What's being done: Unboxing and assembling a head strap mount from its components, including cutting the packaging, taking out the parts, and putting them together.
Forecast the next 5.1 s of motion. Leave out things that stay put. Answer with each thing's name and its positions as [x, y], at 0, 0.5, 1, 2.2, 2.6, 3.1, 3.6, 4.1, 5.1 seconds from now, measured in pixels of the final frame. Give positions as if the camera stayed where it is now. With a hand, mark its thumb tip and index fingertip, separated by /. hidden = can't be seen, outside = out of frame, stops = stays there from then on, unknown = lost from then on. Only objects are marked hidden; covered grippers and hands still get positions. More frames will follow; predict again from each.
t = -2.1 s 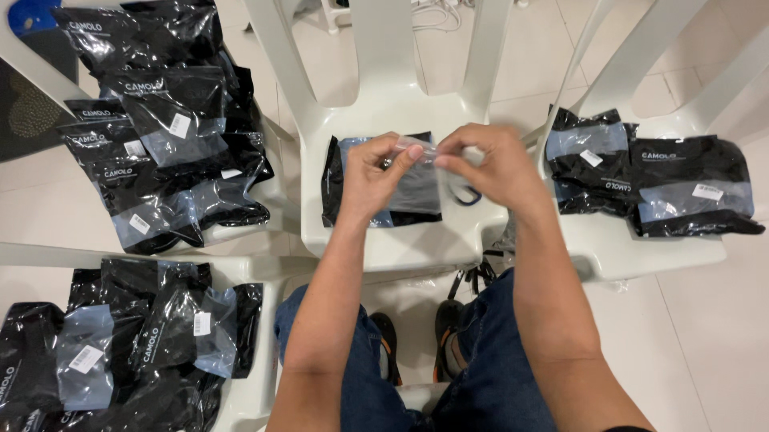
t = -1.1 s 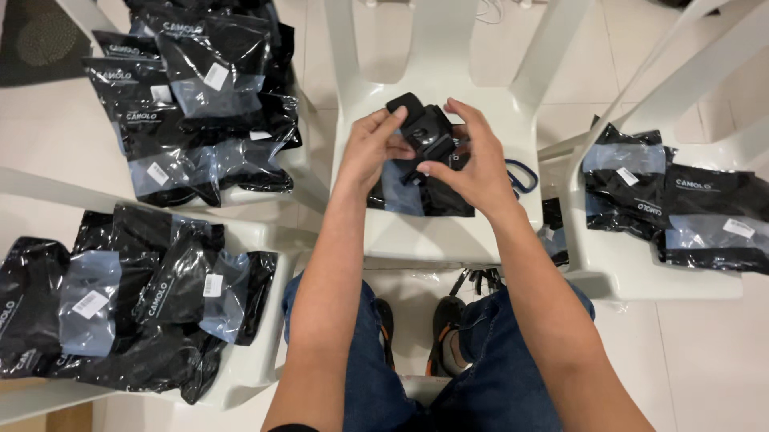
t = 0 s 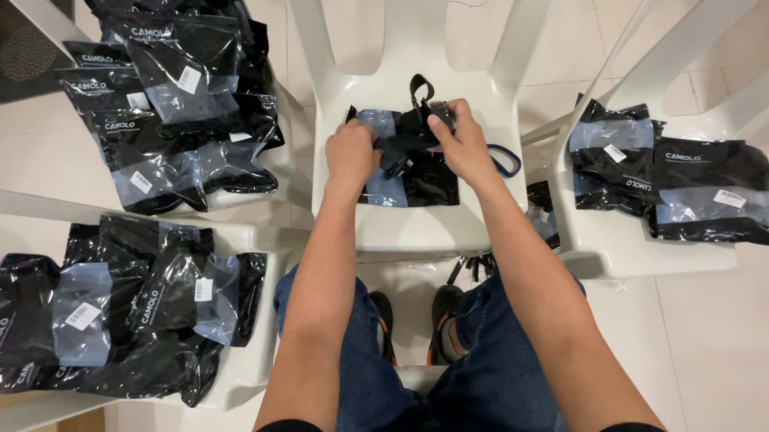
black head strap with mount plate: [421, 125] [387, 112] [353, 92] [411, 153] stops
black phone clamp: [394, 162] [389, 160] [385, 159] [379, 108] [370, 96] [402, 98] [403, 100] [397, 99] [397, 109]
left hand: [381, 157]/[376, 145] [429, 139]/[377, 85] [358, 105]/[338, 85] [373, 103]/[387, 95] [352, 94]/[375, 82] [386, 115]/[393, 78] [399, 122]/[394, 82] [399, 120]/[389, 82] [411, 110]/[394, 95]
right hand: [432, 117]/[438, 117] [419, 119]/[400, 106] [413, 174]/[407, 154] [441, 168]/[447, 154] [442, 144]/[446, 133] [434, 124]/[452, 117] [440, 127]/[457, 117] [444, 128]/[453, 122] [441, 134]/[460, 115]

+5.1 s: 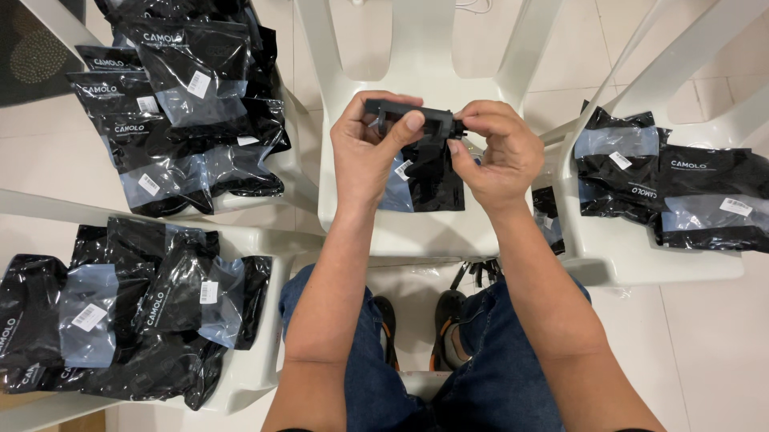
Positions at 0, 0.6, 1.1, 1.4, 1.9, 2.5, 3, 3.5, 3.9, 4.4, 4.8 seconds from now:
black phone clamp: [408, 120] [398, 128] [390, 123] [387, 124] [396, 128] [384, 125] [388, 133] [408, 122] [399, 119] stops
small black mount adapter with thumbscrew: [459, 127] [443, 134] [433, 134] [431, 140] [439, 130] [422, 138] [429, 147] [446, 133] [439, 134] [430, 141] [424, 149]
left hand: [421, 120]/[404, 105] [409, 112]/[391, 112] [400, 107]/[381, 105] [396, 110]/[381, 109] [405, 114]/[391, 110] [388, 110]/[376, 106] [403, 131]/[365, 80] [427, 133]/[411, 96] [412, 123]/[399, 103] stops
right hand: [450, 144]/[469, 125] [438, 148]/[452, 131] [442, 131]/[437, 121] [438, 150]/[434, 125] [446, 132]/[448, 139] [434, 143]/[428, 124] [426, 158]/[435, 152] [457, 125]/[444, 148] [425, 147]/[441, 120] [444, 130]/[433, 164] [429, 140]/[425, 170]

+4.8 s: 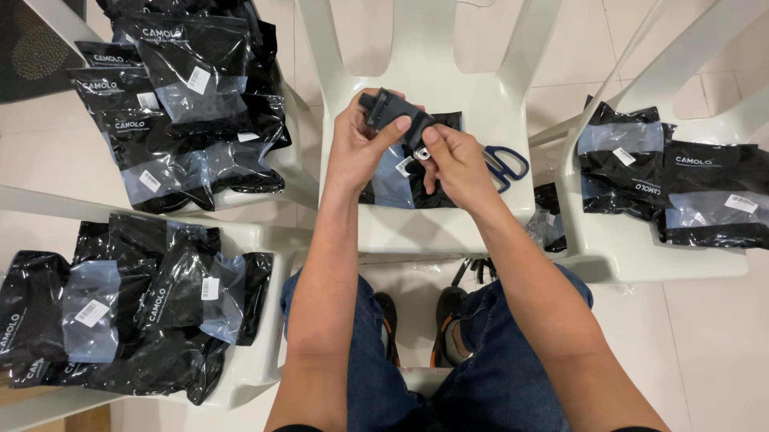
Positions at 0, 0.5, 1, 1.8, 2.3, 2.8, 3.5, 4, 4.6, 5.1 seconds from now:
black phone clamp: [395, 118] [393, 117] [378, 111] [431, 125] [428, 122] [414, 114] [415, 130] [410, 138] [415, 137] [416, 148]
small black mount adapter with thumbscrew: [424, 145] [424, 144] [410, 145] [471, 146] [469, 140] [448, 123] [433, 119] [429, 128] [436, 132] [453, 149]
left hand: [414, 121]/[404, 98] [410, 123]/[401, 100] [391, 109]/[382, 102] [447, 132]/[434, 106] [441, 126]/[428, 102] [424, 115]/[406, 87] [424, 123]/[431, 120] [412, 126]/[424, 121] [422, 125]/[434, 121] [449, 175]/[453, 120]
right hand: [430, 135]/[425, 166] [428, 125]/[420, 167] [457, 114]/[422, 147] [457, 169]/[471, 129] [465, 160]/[468, 125] [446, 136]/[452, 132] [437, 132]/[443, 127] [435, 135]/[427, 126] [434, 144]/[431, 131] [446, 165]/[445, 138]

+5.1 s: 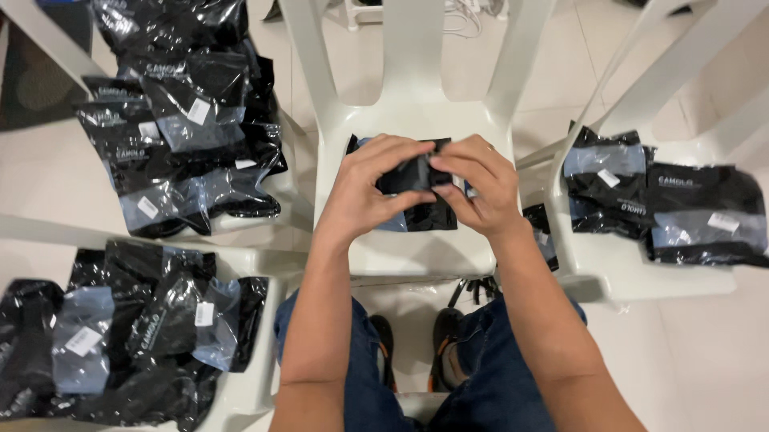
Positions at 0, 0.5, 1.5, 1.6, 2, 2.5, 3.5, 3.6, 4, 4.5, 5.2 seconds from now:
black phone clamp: [405, 175] [413, 185] [424, 177] [427, 179] [419, 179] [442, 171] [449, 206] [445, 211] [415, 160] [404, 145] [421, 152]
small black mount adapter with thumbscrew: [440, 175] [454, 181] [459, 168] [459, 170] [453, 167] [460, 147] [461, 169] [459, 175] [401, 136] [371, 141] [381, 157]
left hand: [437, 200]/[438, 150] [433, 199]/[436, 167] [454, 192]/[460, 162] [455, 196]/[460, 167] [447, 190]/[451, 166] [463, 169]/[444, 140] [464, 196]/[455, 163] [463, 202]/[453, 169] [419, 156]/[376, 119] [407, 173]/[385, 121] [415, 181]/[401, 140]
right hand: [434, 191]/[432, 166] [452, 194]/[452, 172] [462, 173]/[459, 155] [461, 178]/[458, 161] [458, 172]/[451, 160] [469, 155]/[453, 147] [471, 176]/[456, 172] [468, 183]/[458, 178] [448, 134]/[424, 144] [439, 150]/[431, 166] [454, 166]/[453, 138]

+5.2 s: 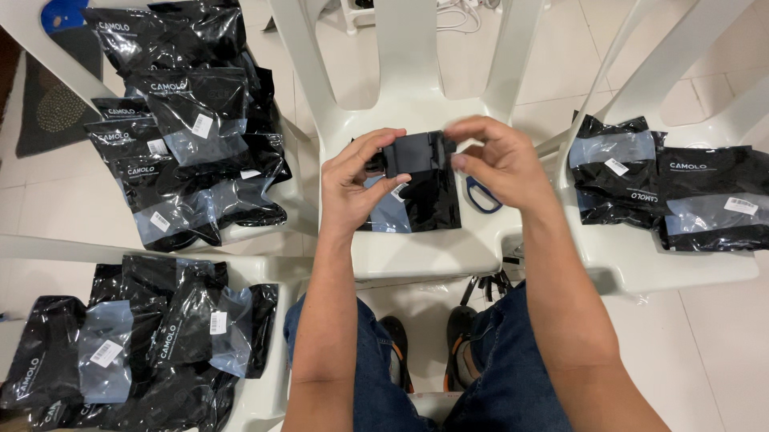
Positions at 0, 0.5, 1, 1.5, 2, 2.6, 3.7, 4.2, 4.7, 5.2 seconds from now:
black phone clamp: [416, 154] [418, 158] [420, 157] [417, 158] [412, 158] [414, 159] [413, 147] [425, 158] [474, 131] [456, 182]
small black mount adapter with thumbscrew: [376, 161] [380, 166] [380, 166] [376, 166] [371, 166] [372, 166] [378, 131] [435, 153] [495, 119] hidden
left hand: [411, 182]/[395, 143] [416, 184]/[401, 146] [417, 185]/[401, 149] [413, 187]/[397, 148] [410, 187]/[391, 148] [409, 187]/[392, 148] [412, 168]/[388, 137] [419, 172]/[425, 140] [423, 169]/[414, 163] [397, 193]/[404, 164]
right hand: [450, 166]/[448, 138] [453, 164]/[455, 145] [484, 133]/[461, 154] [472, 148]/[459, 182] [455, 166]/[452, 152] [454, 166]/[456, 153] [443, 152]/[428, 170] [417, 181]/[431, 132] [456, 142]/[488, 124] [453, 211]/[458, 184]

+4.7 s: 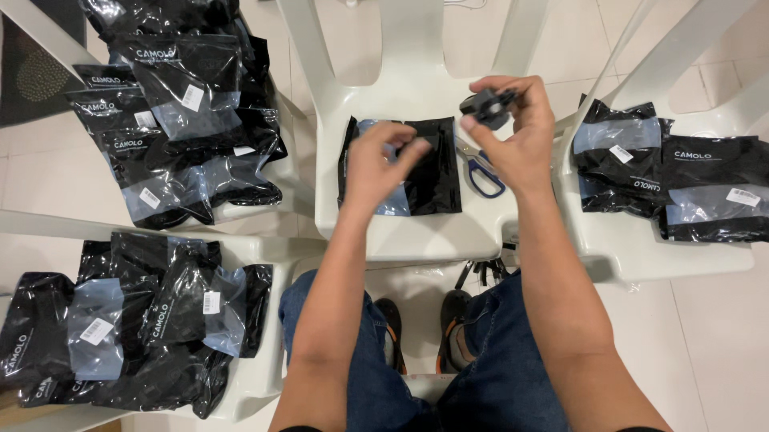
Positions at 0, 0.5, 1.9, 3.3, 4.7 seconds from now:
black head strap with mount plate: [424, 172] [422, 162] [397, 126] [384, 174] [409, 159]
black phone clamp: [483, 110] [459, 165] [437, 180] hidden hidden
left hand: [427, 150]/[417, 144] [397, 175]/[406, 145] [342, 126]/[356, 154] [309, 160]/[330, 153] [361, 141]/[370, 120]
right hand: [464, 122]/[499, 103] [454, 195]/[461, 167] [417, 151]/[435, 102] [420, 176]/[412, 145] [428, 153]/[465, 68]

